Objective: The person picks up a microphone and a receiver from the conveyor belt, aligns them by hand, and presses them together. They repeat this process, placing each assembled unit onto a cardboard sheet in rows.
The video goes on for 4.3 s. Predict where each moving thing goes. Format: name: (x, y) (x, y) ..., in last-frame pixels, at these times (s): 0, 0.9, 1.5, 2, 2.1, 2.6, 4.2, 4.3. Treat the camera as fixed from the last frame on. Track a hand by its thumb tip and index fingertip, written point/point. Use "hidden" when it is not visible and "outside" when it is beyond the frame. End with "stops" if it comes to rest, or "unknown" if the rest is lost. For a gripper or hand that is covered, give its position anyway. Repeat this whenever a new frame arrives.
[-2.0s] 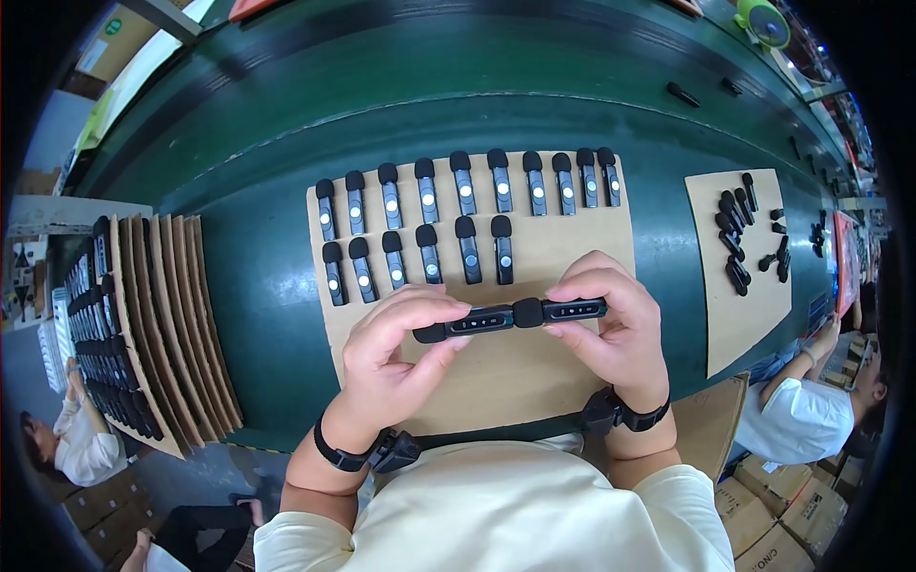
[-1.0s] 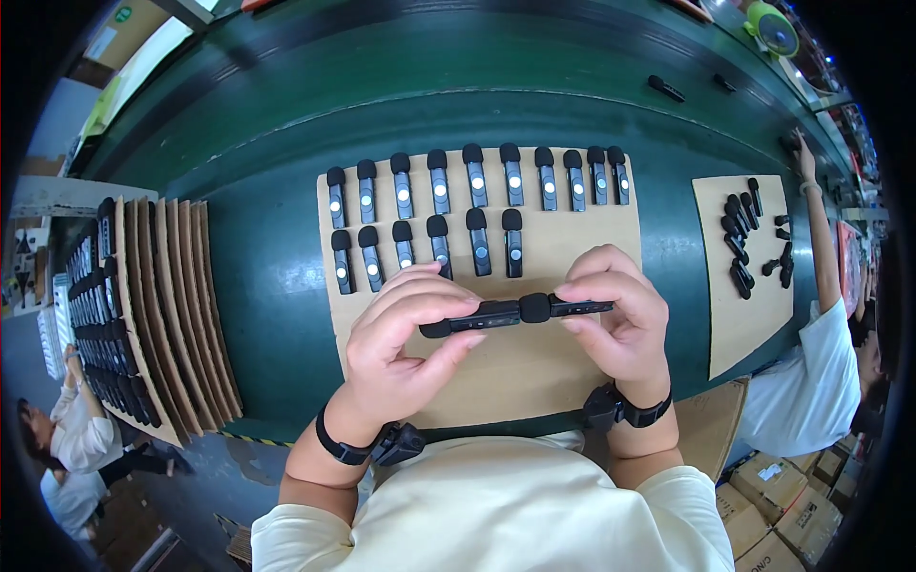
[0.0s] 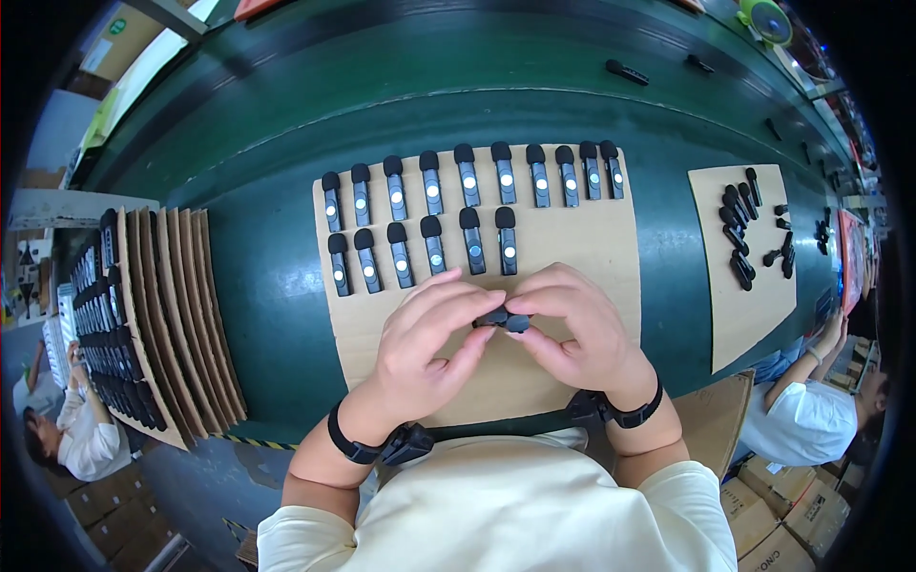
black clip-on microphone: (491, 316) (545, 262) (535, 227) (538, 238) stops
black clip-on microphone: (517, 323) (574, 260) (569, 231) stops
black clip-on microphone: (627, 71) (627, 71) (627, 71) (627, 71) (533, 55) (457, 107) (487, 317) (490, 318)
left hand: (488, 331)/(495, 304) (547, 319)/(558, 300) (539, 285)/(551, 263) (493, 296)/(494, 287) (485, 293)/(487, 285) (457, 287)/(451, 265) (488, 323)/(487, 296) (489, 323)/(487, 297)
right hand: (516, 326)/(511, 299) (588, 298)/(586, 286) (582, 275)/(580, 260) (564, 126)/(561, 100) (556, 93)/(554, 71) (523, 124)/(508, 107) (509, 323)/(514, 301) (510, 325)/(517, 303)

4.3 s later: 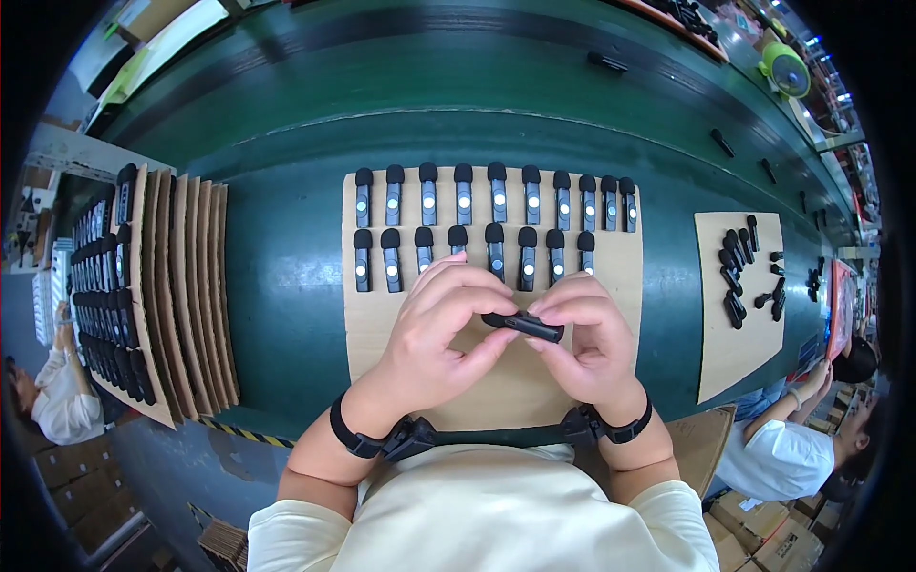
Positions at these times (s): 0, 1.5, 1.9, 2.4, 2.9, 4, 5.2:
black clip-on microphone: (522, 325) (609, 259) stops
black clip-on microphone: (607, 63) (607, 63) (607, 63) (607, 63) (607, 63) (396, 167) (454, 324)
black clip-on microphone: (721, 143) (721, 143) (721, 143) (682, 118) (688, 110) (719, 134) (566, 299)
left hand: (506, 332)/(511, 307) (507, 330)/(510, 314) (467, 292)/(468, 279) (294, 68)/(297, 59) (409, 37)/(410, 26) (394, 190)/(391, 157) (452, 345)/(445, 312)
right hand: (526, 336)/(538, 315) (614, 296)/(615, 278) (670, 200)/(675, 182) (665, 131)/(675, 120) (677, 134)/(683, 128) (686, 146)/(689, 130) (530, 338)/(540, 306)

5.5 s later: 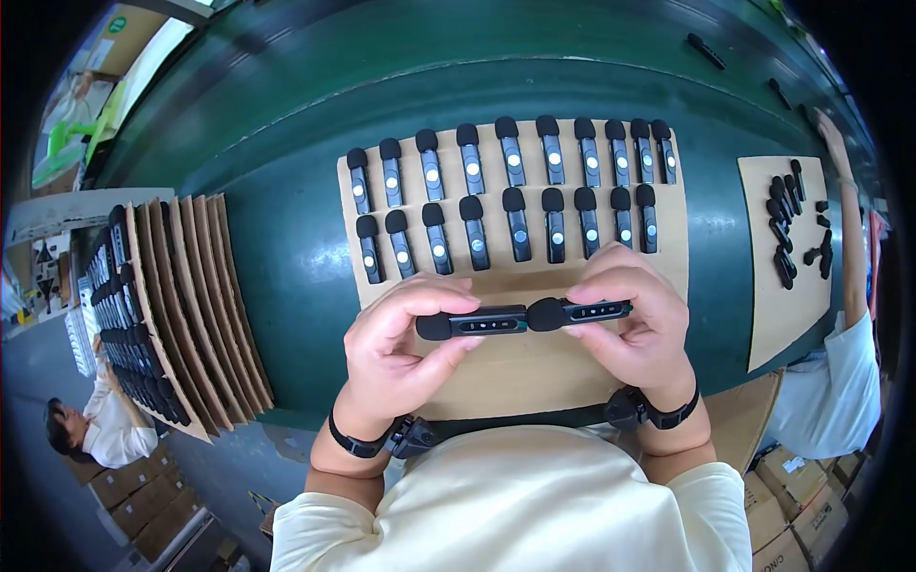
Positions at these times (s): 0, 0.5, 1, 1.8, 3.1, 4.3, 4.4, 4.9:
black clip-on microphone: (472, 323) (474, 332) (468, 327) (513, 333) (398, 337) (391, 304) (386, 306) (379, 310)
black clip-on microphone: (580, 312) (579, 323) (574, 322) (538, 338) (445, 343) (414, 308) (412, 308) (412, 316)
left hand: (476, 338)/(464, 302) (482, 342)/(470, 309) (482, 338)/(472, 304) (501, 335)/(507, 310) (408, 355)/(404, 344) (400, 346)/(395, 336) (399, 349)/(390, 337) (394, 119)/(381, 91)
right hand: (562, 327)/(572, 294) (564, 332)/(577, 301) (567, 333)/(576, 304) (542, 337)/(535, 318) (489, 352)/(476, 337) (453, 343)/(427, 327) (456, 348)/(429, 331) (663, 155)/(661, 125)

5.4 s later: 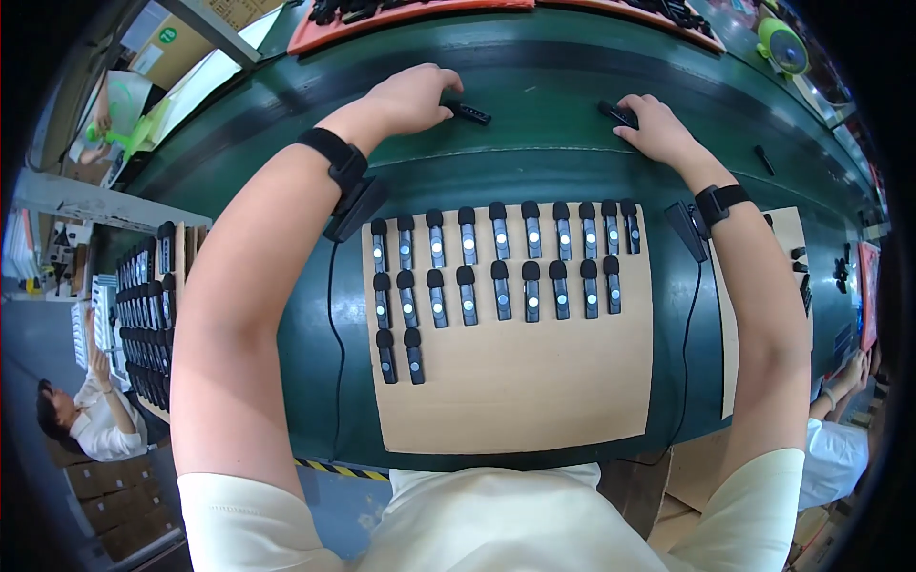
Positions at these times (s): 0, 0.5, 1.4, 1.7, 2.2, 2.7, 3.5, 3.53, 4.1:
black clip-on microphone: (467, 112) (455, 116) (441, 357) (450, 361) (451, 372) (449, 369) (489, 381) (488, 382) (447, 379)
black clip-on microphone: (618, 114) (595, 145) (521, 356) (522, 354) (524, 359) (522, 362) (500, 373) (499, 374) (471, 371)
left hand: (444, 110)/(448, 93) (437, 120)/(445, 110) (425, 368)/(426, 343) (449, 375)/(438, 346) (452, 382)/(446, 355) (454, 382)/(448, 359) (478, 388)/(479, 367) (478, 388)/(479, 367) (447, 403)/(448, 384)
right hand: (623, 123)/(626, 106) (607, 163)/(597, 140) (518, 374)/(525, 342) (520, 371)/(526, 339) (524, 375)/(526, 348) (526, 376)/(525, 355) (509, 380)/(496, 360) (508, 382)/(496, 361) (492, 398)/(485, 380)

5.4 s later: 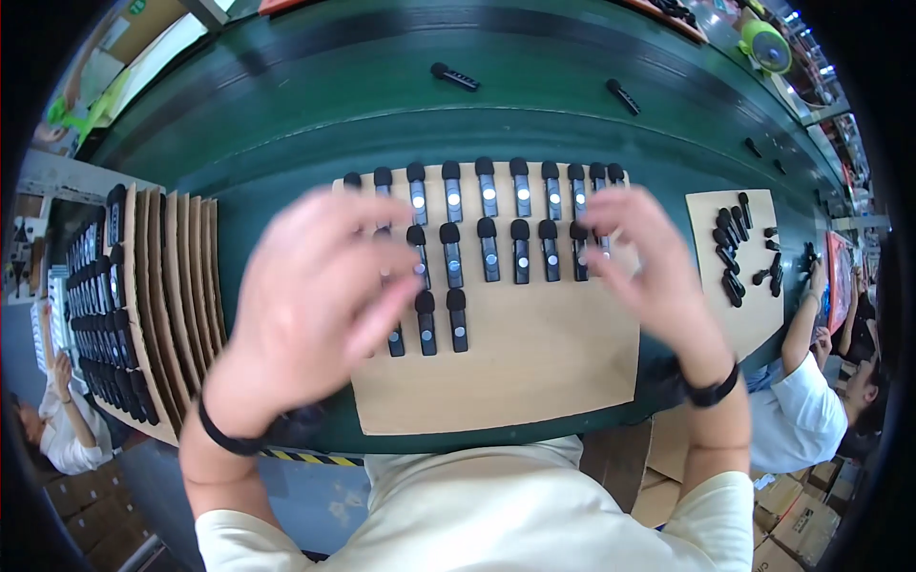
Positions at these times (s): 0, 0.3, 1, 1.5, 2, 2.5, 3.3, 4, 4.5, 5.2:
black clip-on microphone: (455, 77) (455, 77) (411, 83) (426, 323) (443, 329) (447, 324) (447, 333) (442, 330) (485, 340) (487, 344)
black clip-on microphone: (623, 97) (618, 93) (590, 165) (560, 315) (536, 318) (539, 313) (544, 316) (543, 318) (510, 332) (512, 345)
left hand: (396, 281)/(400, 259) (396, 72)/(399, 57) (392, 94)/(400, 87) (441, 331)/(424, 300) (456, 342)/(446, 310) (453, 343)/(446, 310) (450, 347)/(446, 316) (448, 338)/(450, 315) (479, 359)/(484, 315) (486, 354)/(487, 326)
right hand: (594, 250)/(590, 216) (627, 109)/(630, 90) (595, 196)/(588, 165) (536, 322)/(546, 291) (525, 337)/(536, 306) (527, 333)/(532, 299) (526, 337)/(534, 305) (542, 334)/(549, 302) (506, 353)/(502, 314) (505, 356)/(508, 330)

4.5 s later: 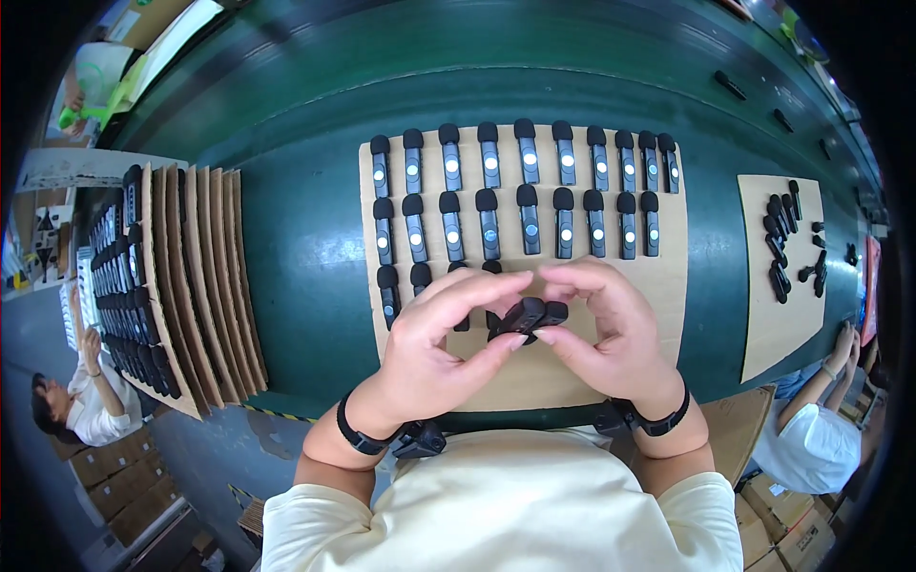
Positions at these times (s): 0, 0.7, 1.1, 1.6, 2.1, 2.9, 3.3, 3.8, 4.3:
black clip-on microphone: (518, 320) (520, 325) (526, 319) (529, 297) (525, 287) hidden hidden hidden hidden
black clip-on microphone: (545, 315) (546, 330) (576, 311) (561, 298) (560, 291) (560, 291) hidden hidden hidden
black clip-on microphone: (730, 86) (730, 86) (730, 86) (730, 86) (730, 86) (675, 53) (690, 289) (631, 297) (681, 287)
left hand: (511, 339)/(519, 292) (519, 335)/(522, 305) (520, 349)/(520, 333) (524, 351)/(537, 332) (524, 340)/(537, 328) (454, 298)/(459, 288) (499, 283)/(517, 229) (541, 297)/(553, 261) (560, 302)/(561, 271)
right hand: (540, 335)/(538, 292) (539, 338)/(543, 311) (583, 339)/(584, 318) (573, 342)/(562, 325) (632, 285)/(634, 249) (635, 67)/(629, 45) (600, 290)/(593, 256) (571, 304)/(572, 282) (606, 307)/(608, 263)

